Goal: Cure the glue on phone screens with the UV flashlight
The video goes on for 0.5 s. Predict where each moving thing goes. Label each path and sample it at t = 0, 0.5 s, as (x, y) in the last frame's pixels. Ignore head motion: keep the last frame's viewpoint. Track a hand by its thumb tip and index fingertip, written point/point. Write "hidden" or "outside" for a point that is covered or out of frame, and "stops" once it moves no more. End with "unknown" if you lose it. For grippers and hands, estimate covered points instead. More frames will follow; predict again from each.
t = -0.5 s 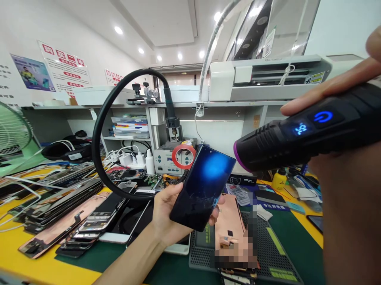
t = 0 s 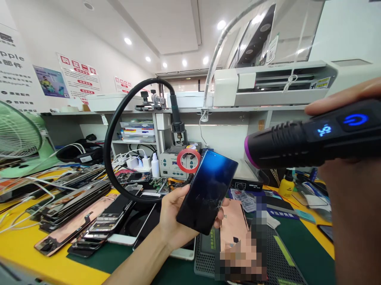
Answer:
copper-backed phone screen with square corners: (207, 192) (190, 180)
left hand: (190, 183)/(222, 190) (177, 174)/(204, 171)

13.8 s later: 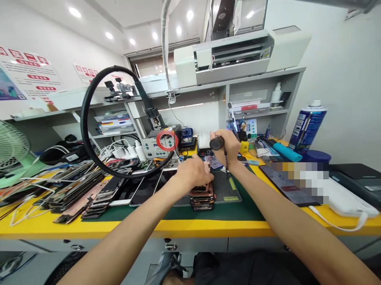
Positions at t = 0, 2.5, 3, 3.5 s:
black UV flashlight: (218, 144) hidden hidden (213, 151)
copper-backed phone screen with rounded corners: (85, 201) (84, 198) (83, 198) (74, 198)
left hand: (210, 176)/(197, 163) (79, 209)/(73, 206) (78, 210)/(73, 208) (72, 208)/(65, 205)

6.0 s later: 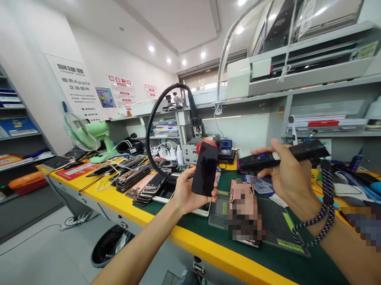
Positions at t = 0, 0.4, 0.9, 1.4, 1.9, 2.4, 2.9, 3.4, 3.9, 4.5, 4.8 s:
black UV flashlight: (283, 156) (284, 160) (239, 203) (238, 198) (240, 197) (254, 188) (297, 159) (296, 156) (290, 157) stops
copper-backed phone screen with rounded corners: (205, 169) (223, 166) (229, 159) (228, 163) (231, 165) (231, 165) (230, 164) (240, 165) (242, 168) stops
left hand: (196, 167)/(218, 174) (214, 163)/(234, 173) (219, 162)/(236, 164) (220, 161)/(236, 164) (220, 164)/(235, 167) (221, 164)/(235, 169) (221, 162)/(239, 169) (237, 180)/(236, 166) (240, 189)/(230, 163) stops
right hand: (272, 139)/(266, 151) (271, 147)/(265, 155) (229, 196)/(222, 194) (231, 196)/(224, 197) (232, 195)/(226, 194) (243, 187)/(245, 181) (293, 150)/(285, 150) (296, 149)/(287, 145) (285, 150)/(276, 147) (284, 150)/(278, 150) (284, 151)/(279, 150)

